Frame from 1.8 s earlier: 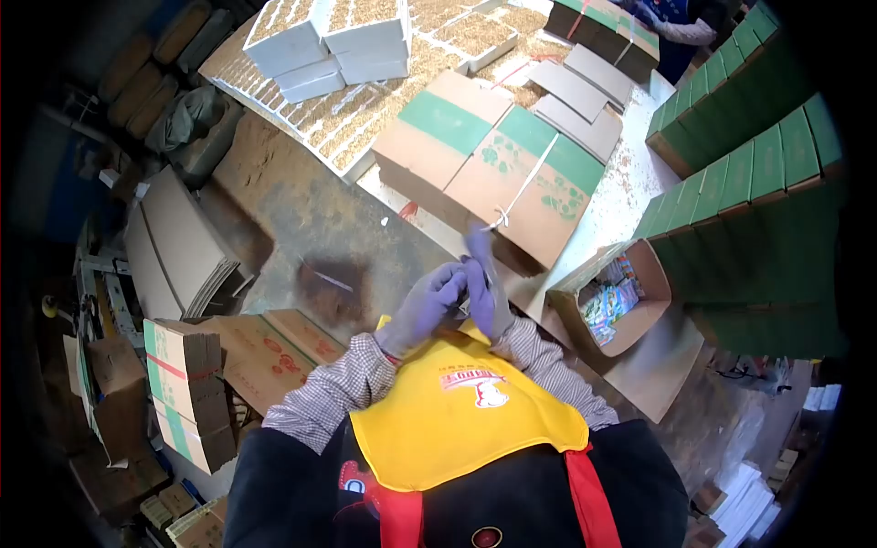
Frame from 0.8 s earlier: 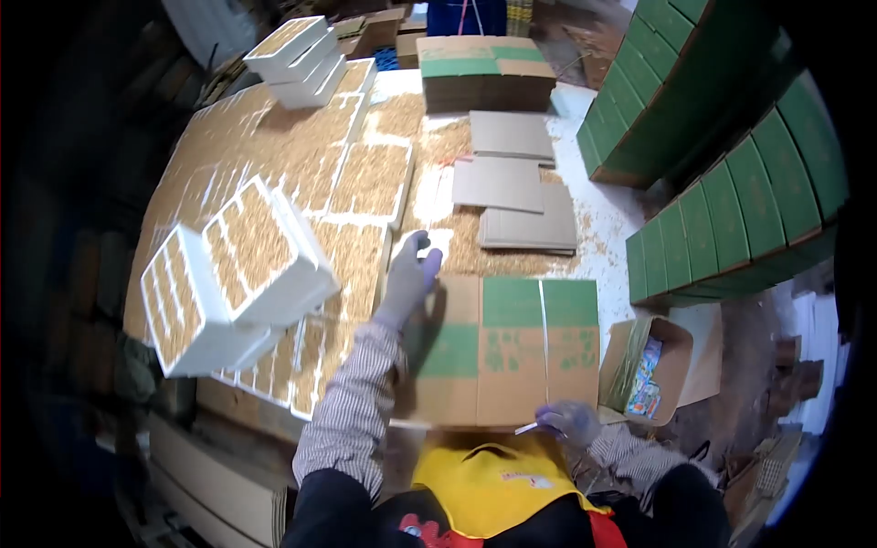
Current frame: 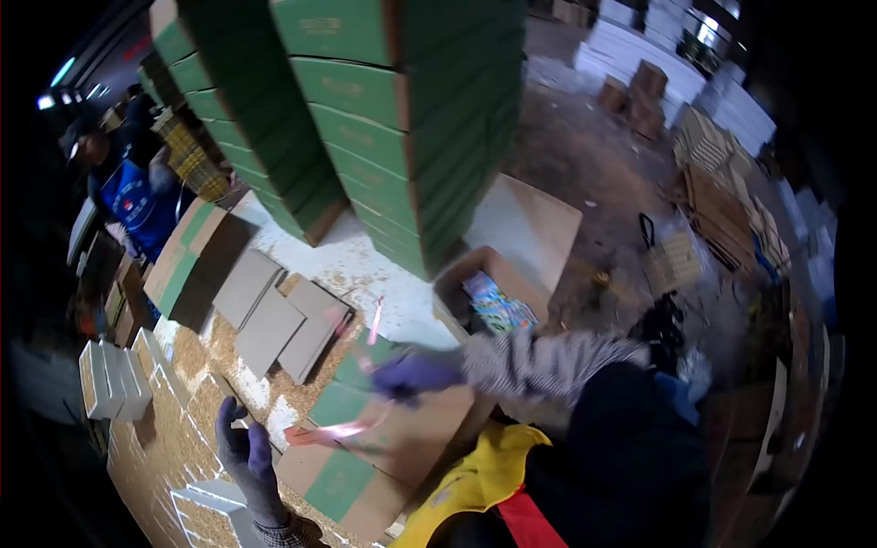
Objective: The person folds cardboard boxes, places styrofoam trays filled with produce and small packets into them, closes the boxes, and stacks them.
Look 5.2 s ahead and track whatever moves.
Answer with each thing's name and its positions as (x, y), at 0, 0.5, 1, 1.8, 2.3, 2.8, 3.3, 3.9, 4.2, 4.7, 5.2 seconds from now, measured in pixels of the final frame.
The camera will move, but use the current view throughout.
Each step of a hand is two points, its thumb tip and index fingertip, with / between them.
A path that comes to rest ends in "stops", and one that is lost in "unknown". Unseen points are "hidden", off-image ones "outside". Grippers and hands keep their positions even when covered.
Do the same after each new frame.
white plastic strap: (375, 323) (707, 181) hidden hidden hidden hidden hidden hidden hidden hidden hidden
red plastic strap: (329, 433) (725, 225) hidden hidden hidden hidden hidden hidden hidden hidden hidden
green and brown cardboard box: (377, 438) (377, 438) (368, 427) (327, 470) (350, 445) (372, 454) (366, 419) (353, 450) (376, 457) (372, 453) (355, 456)
filled white styrofoam tray: outside outside outside outside outside outside outside outside (322, 473) (357, 453) (364, 455)
left hand: (257, 424)/(237, 402) (409, 446)/(391, 434) (405, 524)/(355, 496) (244, 514)/(231, 499) (369, 528)/(319, 504) (273, 502)/(274, 474) outside outside outside/(299, 539) (346, 511)/(338, 516) (233, 412)/(224, 403)
right hand: (374, 381)/(389, 398) (649, 228)/(653, 232) (483, 360)/(473, 348) (367, 458)/(375, 452) (368, 428)/(341, 404) (382, 393)/(354, 370) (368, 379)/(341, 347) (334, 379)/(318, 353) (339, 377)/(323, 351) (345, 377)/(330, 358) (344, 385)/(331, 362)

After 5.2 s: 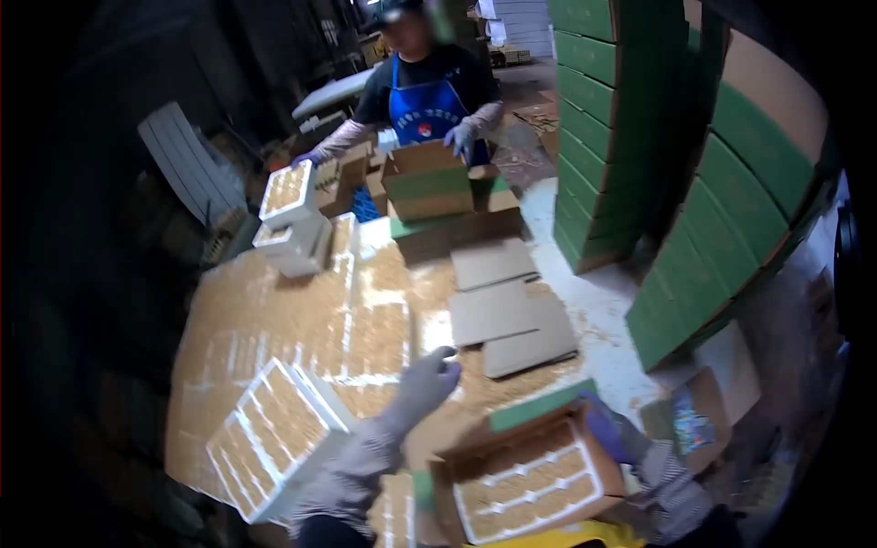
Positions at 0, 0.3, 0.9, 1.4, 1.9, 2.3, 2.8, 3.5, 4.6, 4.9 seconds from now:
green and brown cardboard box: (523, 477) (525, 457) (525, 479) (525, 479) (525, 479) (525, 479) (522, 462) hidden hidden hidden
gray cardboard sheet: (492, 312) (490, 306) (461, 322) (465, 345) (353, 371) (536, 505) hidden hidden hidden hidden
open carton of colorful packets: (687, 422) (687, 422) (687, 422) (687, 422) (687, 422) (687, 422) (687, 422) (687, 422) (644, 418) (644, 422)
left hand: (463, 372)/(454, 356) (475, 338)/(482, 320) (418, 355)/(417, 349) (412, 415)/(406, 398) (336, 429)/(332, 412) (497, 533)/(516, 523) (452, 490)/(458, 476) unknown
right hand: (589, 421)/(587, 395) (590, 429)/(587, 396) (679, 430)/(675, 424) (690, 433)/(690, 426) (672, 441)/(669, 422) (588, 493)/(579, 471) (571, 479)/(582, 449) unknown

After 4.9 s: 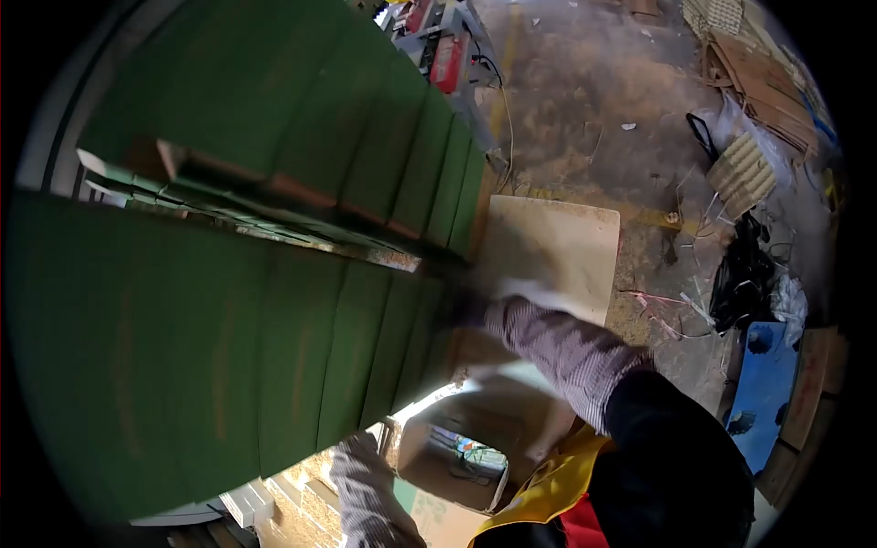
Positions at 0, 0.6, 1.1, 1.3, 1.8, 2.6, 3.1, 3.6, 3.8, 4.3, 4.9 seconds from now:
tall stack of green boxes: (247, 363) (301, 364) (354, 283) (361, 235) (380, 131) (464, 53) (444, 130) (445, 69) (446, 63) (451, 31) (491, 74)
left hand: (328, 399)/(347, 386) (330, 407)/(352, 397) (362, 333)/(388, 325) (381, 302)/(409, 296) (414, 250)/(447, 244) (467, 254)/(510, 213) (463, 291)/(480, 296) (461, 399)/(468, 376) (514, 356)/(491, 330) (500, 249)/(486, 261) (475, 260)/(508, 249)
right hand: (445, 318)/(445, 278) (469, 390)/(495, 347) (568, 301)/(588, 252) (579, 247)/(583, 206) (561, 166)/(551, 148) (566, 145)/(553, 116) (571, 132)/(557, 104) (578, 86)/(560, 56) (560, 60)/(546, 62) (556, 94)/(547, 100) (561, 104)/(556, 107)

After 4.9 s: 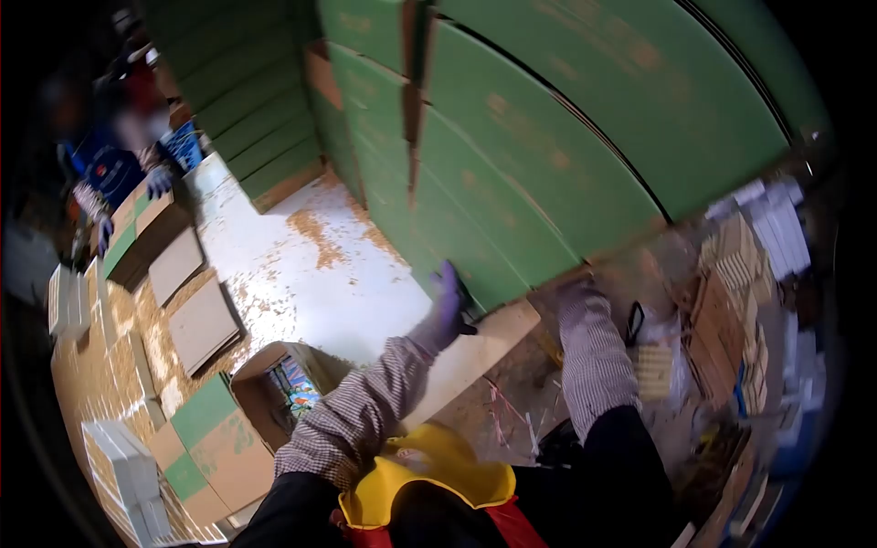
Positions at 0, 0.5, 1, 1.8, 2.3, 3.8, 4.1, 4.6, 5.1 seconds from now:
tall stack of green boxes: (562, 164) (492, 154) (522, 124) (538, 136) (446, 260) stops
green and brown cardboard box: (212, 452) (212, 452) (212, 452) hidden hidden (188, 471) (170, 510) (195, 466) (217, 451)
left hand: (442, 262)/(459, 274) (387, 343)/(384, 336) (352, 360)/(357, 348) unknown
right hand: (577, 221)/(568, 218) (573, 239)/(566, 236) (594, 260)/(621, 251) unknown

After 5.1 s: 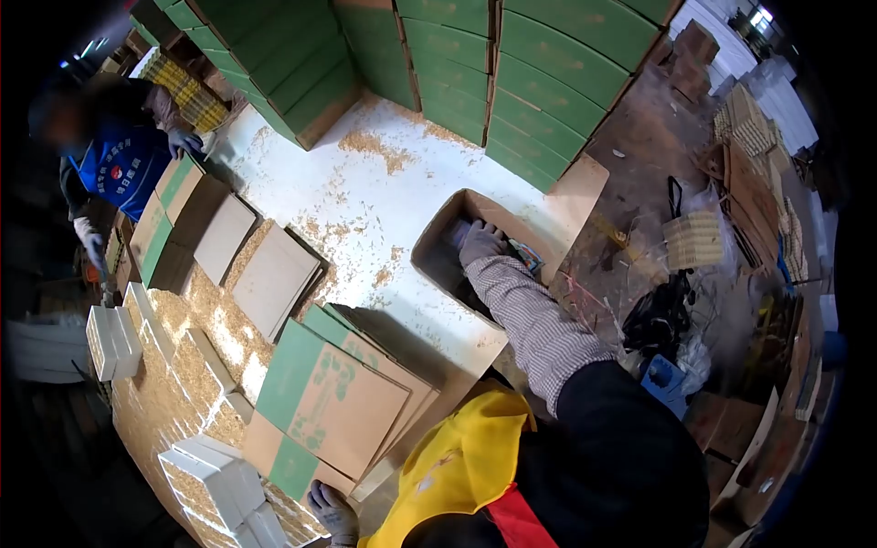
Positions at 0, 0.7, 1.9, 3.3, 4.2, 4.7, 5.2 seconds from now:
green and brown cardboard box: (329, 411) (325, 412) (303, 414) (305, 474) (285, 485) (313, 423) (317, 432)
bunch of small packets: (462, 236) (476, 228) (148, 291) stops
left hand: (335, 496)/(323, 484) (337, 494)/(323, 486) (331, 500)/(312, 486) (249, 531)/(240, 519) (285, 516)/(247, 505) (238, 459)/(254, 443) (213, 499)/(221, 479)
right hand: (467, 241)/(481, 227) (472, 226)/(477, 209) (179, 286)/(186, 264) (305, 450)/(253, 477) (297, 494)/(239, 459) (268, 360)/(278, 380) (303, 397)/(287, 337)

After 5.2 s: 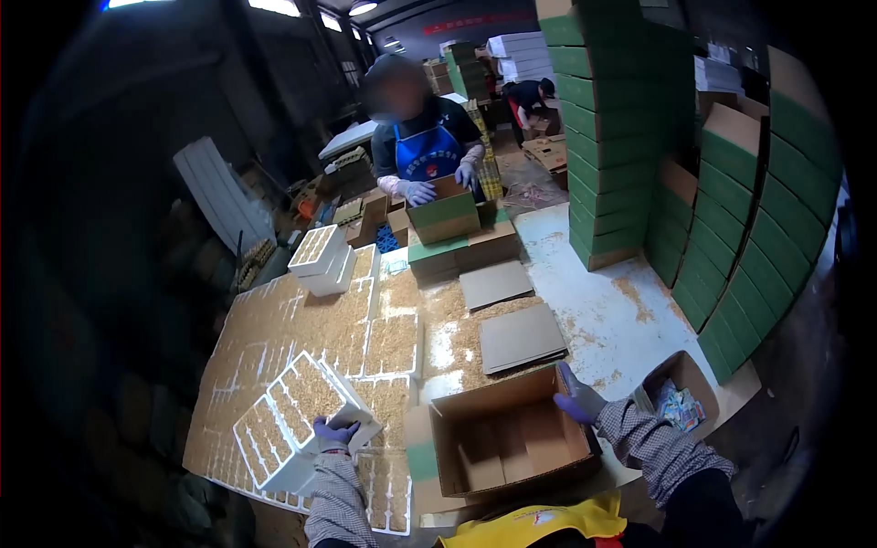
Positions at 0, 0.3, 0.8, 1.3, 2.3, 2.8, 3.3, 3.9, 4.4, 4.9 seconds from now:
filled white styrofoam tray: (307, 396) (332, 399) (487, 427) (513, 428) (511, 439) stops
gray cardboard sheet: (521, 337) (521, 337) (521, 337) (521, 337) (521, 337) (521, 337) (521, 337) (521, 337) (522, 343) (484, 326)
green and brown cardboard box: (510, 438) (508, 434) (516, 459) (519, 451) (510, 441) (510, 439) (510, 436) (507, 440) (514, 437) (514, 437)
left hand: (317, 417)/(339, 415) (318, 438)/(347, 430) (412, 456)/(416, 443) (457, 439)/(448, 450) (474, 470)/(439, 436) (478, 468)/(444, 437) (487, 473)/(476, 468) (463, 348)/(462, 342) (504, 366)/(510, 350) (458, 328)/(457, 325)
right hand: (556, 398)/(569, 359) (552, 387)/(561, 359) (553, 375)/(554, 359) (564, 378)/(563, 359) (562, 382)/(563, 362) unknown

